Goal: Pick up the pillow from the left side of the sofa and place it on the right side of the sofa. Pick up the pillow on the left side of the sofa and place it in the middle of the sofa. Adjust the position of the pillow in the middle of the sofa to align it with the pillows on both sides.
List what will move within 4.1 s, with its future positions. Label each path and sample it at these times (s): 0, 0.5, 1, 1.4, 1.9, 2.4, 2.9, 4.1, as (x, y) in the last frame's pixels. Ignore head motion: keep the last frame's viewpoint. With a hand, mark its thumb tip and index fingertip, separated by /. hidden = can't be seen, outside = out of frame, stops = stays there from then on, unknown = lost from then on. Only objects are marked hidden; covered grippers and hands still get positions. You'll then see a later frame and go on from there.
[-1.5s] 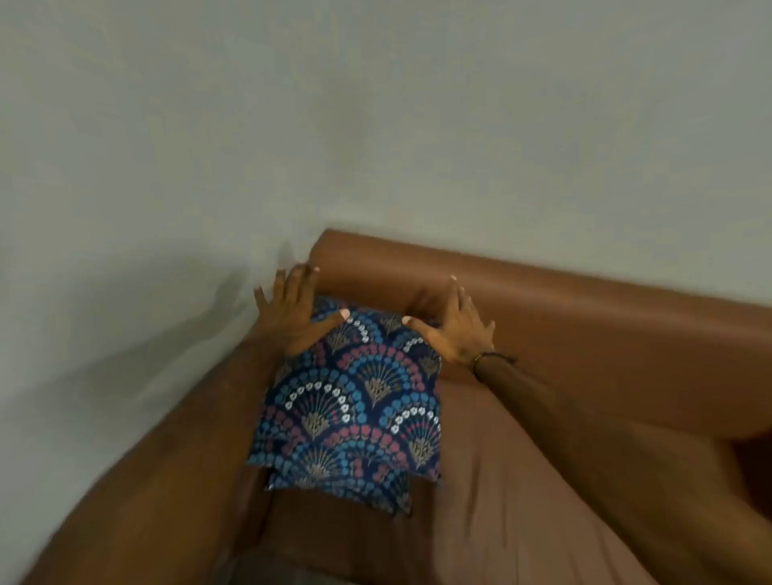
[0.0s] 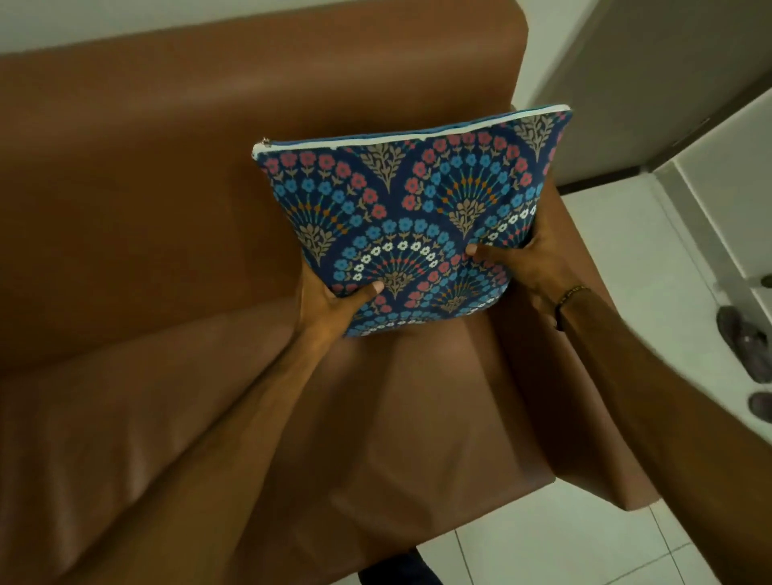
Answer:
blue floral patterned pillow: (416, 223) (467, 235) stops
blue floral patterned pillow: outside outside outside outside outside (103, 322) stops
blue floral patterned pillow: hidden outside outside outside outside outside (49, 480) outside

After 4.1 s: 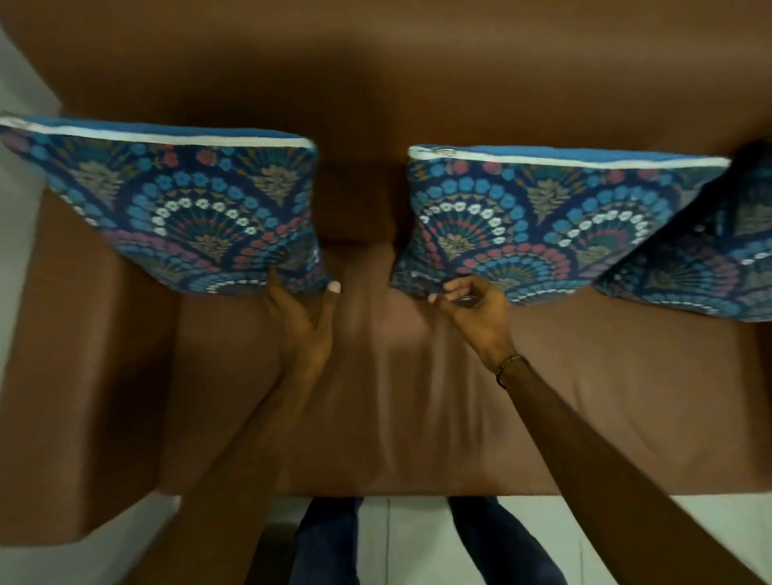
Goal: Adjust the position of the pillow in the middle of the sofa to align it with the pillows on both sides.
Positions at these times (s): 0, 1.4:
blue floral patterned pillow: (718, 253) (693, 231)
left hand: (337, 281)/(275, 268) (755, 278)/(706, 229)
right hand: (431, 299)/(445, 294) outside

